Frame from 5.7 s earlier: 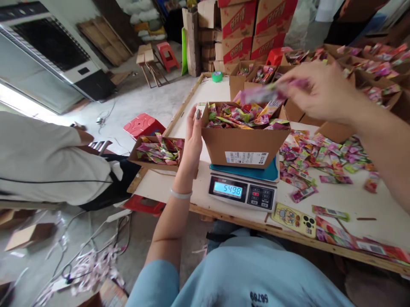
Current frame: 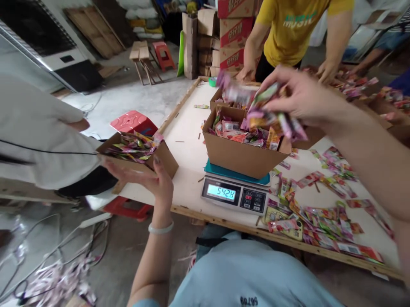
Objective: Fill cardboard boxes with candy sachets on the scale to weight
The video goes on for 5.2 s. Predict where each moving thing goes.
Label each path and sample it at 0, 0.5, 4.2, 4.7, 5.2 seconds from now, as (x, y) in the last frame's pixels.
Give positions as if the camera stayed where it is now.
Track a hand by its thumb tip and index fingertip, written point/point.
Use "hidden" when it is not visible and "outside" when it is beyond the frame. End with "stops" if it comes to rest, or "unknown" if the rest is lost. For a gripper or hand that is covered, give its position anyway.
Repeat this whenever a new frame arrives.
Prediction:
cardboard box of candy: (245, 143) (245, 143) (183, 134) (158, 154) (155, 149)
handful of candy sachets: (266, 107) (259, 127) hidden hidden hidden
left hand: (158, 161)/(106, 160) (172, 151)/(140, 138) (165, 152)/(176, 146) (137, 158)/(120, 154) (157, 143)/(162, 148)
right hand: (260, 109)/(261, 93) (276, 188)/(293, 176) (192, 145)/(204, 129) (169, 146)/(177, 144) (178, 124)/(179, 130)

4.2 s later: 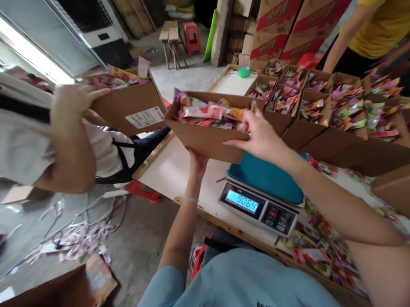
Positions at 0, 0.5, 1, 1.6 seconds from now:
cardboard box of candy: (211, 128) (183, 147) (180, 141) (180, 143)
left hand: (188, 144)/(198, 138) (160, 147)/(144, 140) (183, 134)/(186, 140) (181, 133)/(181, 127)
right hand: (223, 143)/(239, 127) (194, 139)/(202, 137) (209, 116)/(208, 122) (383, 285)/outside

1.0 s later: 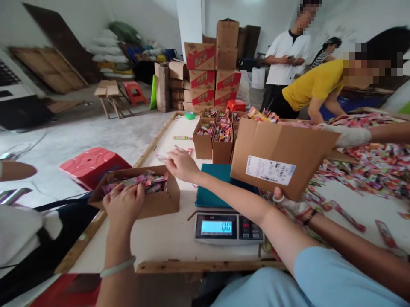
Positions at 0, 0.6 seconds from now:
left hand: (142, 185)/(146, 190) (140, 184)/(138, 179)
right hand: (167, 162)/(167, 167) (307, 238)/(320, 259)

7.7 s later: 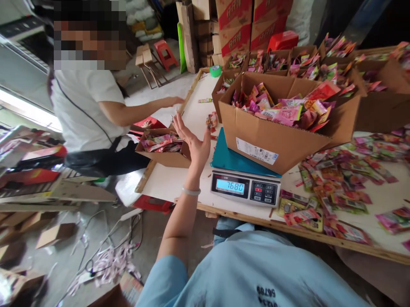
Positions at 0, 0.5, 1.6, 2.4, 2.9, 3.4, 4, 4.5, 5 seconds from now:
large cardboard box of candy: (285, 124) (285, 124) (300, 120) outside outside stops
cardboard box of candy: (224, 92) (224, 92) (224, 92) (224, 92) (224, 92) (218, 98) (218, 96) (248, 136) (248, 136)
left hand: (208, 128)/(178, 111) (207, 119)/(193, 110) unknown

